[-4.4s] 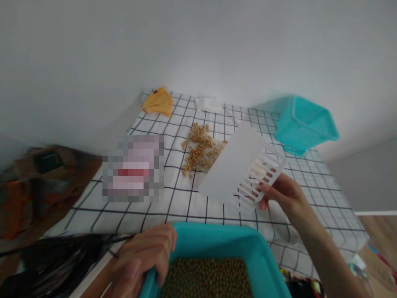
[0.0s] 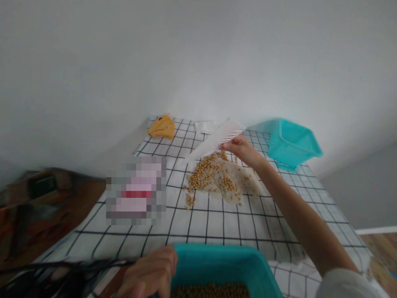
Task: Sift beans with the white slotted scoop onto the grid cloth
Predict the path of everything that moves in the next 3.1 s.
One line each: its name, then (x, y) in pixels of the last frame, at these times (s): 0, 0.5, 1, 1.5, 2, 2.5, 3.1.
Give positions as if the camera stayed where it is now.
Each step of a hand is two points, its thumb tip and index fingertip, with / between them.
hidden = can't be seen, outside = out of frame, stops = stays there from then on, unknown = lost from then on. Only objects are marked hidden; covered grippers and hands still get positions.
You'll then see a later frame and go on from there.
white slotted scoop: (217, 139) (213, 166) (213, 188) (213, 201) (222, 193) (196, 193) (210, 193)
teal plastic bin with beans: hidden (212, 283) (202, 287) (201, 290) (201, 290) (191, 292) (182, 291)
pile of yellow soybeans: (211, 174) (205, 192) (200, 188) (204, 177) (200, 175) (200, 175) hidden
right hand: (221, 148)/(217, 149) (225, 178)/(220, 177) (227, 198)/(222, 194) (228, 213)/(223, 210) (236, 207)/(231, 203) (211, 207)/(207, 202) (225, 201)/(222, 198)

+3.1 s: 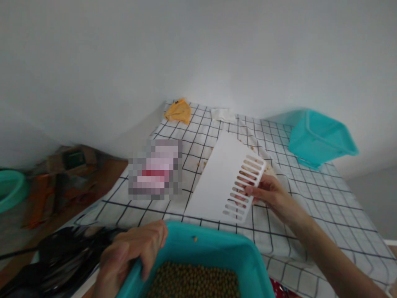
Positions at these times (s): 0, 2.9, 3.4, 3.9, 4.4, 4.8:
white slotted scoop: (226, 180) (242, 152) (281, 169) (283, 186) (274, 192) (275, 197)
teal plastic bin with beans: (197, 267) hidden (229, 270) (254, 278) stops
pile of yellow soybeans: hidden (215, 180) (223, 165) stops
right hand: (242, 189)/(237, 187) (255, 166)/(249, 165) (289, 185)/(286, 181) (298, 199)/(291, 195) (290, 204)/(284, 199) (293, 207)/(285, 201)

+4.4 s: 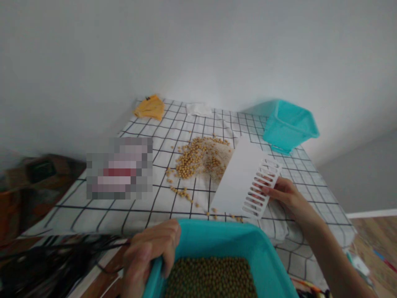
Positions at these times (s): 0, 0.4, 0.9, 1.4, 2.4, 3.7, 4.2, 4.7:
white slotted scoop: (246, 180) (247, 184) (245, 184) (244, 186) (261, 184) (257, 157) (236, 167) (221, 182)
teal plastic bin with beans: (213, 264) (214, 265) (215, 265) (215, 265) (215, 261) (211, 267) (197, 265) (190, 261)
left hand: (148, 244)/(160, 282) (152, 241)/(162, 278) (153, 242)/(162, 279) (151, 244)/(161, 281) (152, 241)/(164, 278) (148, 245)/(162, 282) (128, 245)/(146, 282) (121, 246)/(140, 283)
right hand: (260, 189)/(255, 185) (262, 191)/(257, 187) (260, 192)/(254, 190) (259, 195)/(255, 193) (276, 193)/(270, 192) (264, 171)/(262, 169) (249, 181)/(245, 178) (236, 190)/(230, 187)

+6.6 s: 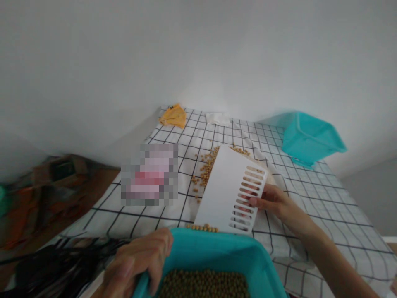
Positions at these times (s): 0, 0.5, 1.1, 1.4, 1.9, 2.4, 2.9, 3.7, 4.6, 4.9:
white slotted scoop: (231, 190) (240, 192) (235, 167) (227, 171) (214, 191) (226, 192) (246, 174) (244, 171) (239, 163) (230, 160)
teal plastic bin with beans: (207, 271) (205, 270) (203, 269) (201, 269) (196, 271) (198, 271) (200, 272) (215, 277) stops
pile of yellow soybeans: (208, 168) (214, 168) (205, 163) (199, 168) (227, 155) (208, 165) (213, 166) (210, 166) (204, 168) (198, 175)
right hand: (247, 201)/(240, 198) (256, 198)/(248, 194) (246, 177)/(242, 174) (238, 181)/(234, 180) (231, 197)/(226, 196) (244, 195)/(236, 194) (259, 183)/(253, 181) (255, 183)/(250, 181) (247, 177)/(242, 175) (238, 173)/(232, 171)

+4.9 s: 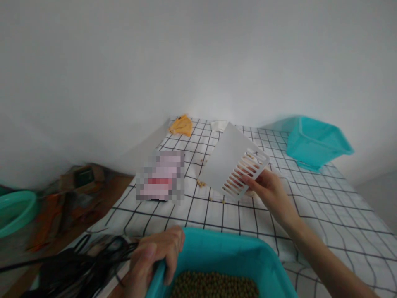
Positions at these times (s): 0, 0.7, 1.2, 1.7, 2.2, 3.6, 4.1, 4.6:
white slotted scoop: (233, 164) (227, 173) (228, 191) (237, 184) (229, 192) (256, 162) (261, 160) (292, 173)
teal plastic bin with beans: (218, 271) (219, 272) (219, 273) (218, 272) (218, 272) hidden (219, 269) (240, 274)
pile of yellow soybeans: (203, 178) (205, 205) (212, 173) (212, 170) (212, 170) (219, 166) (220, 166) (228, 169)
right hand: (241, 176)/(236, 174) (239, 187)/(233, 181) (243, 201)/(237, 197) (252, 192)/(246, 189) (244, 200)/(239, 198) (264, 175)/(260, 173) (268, 174)/(264, 172) (301, 189)/(296, 185)

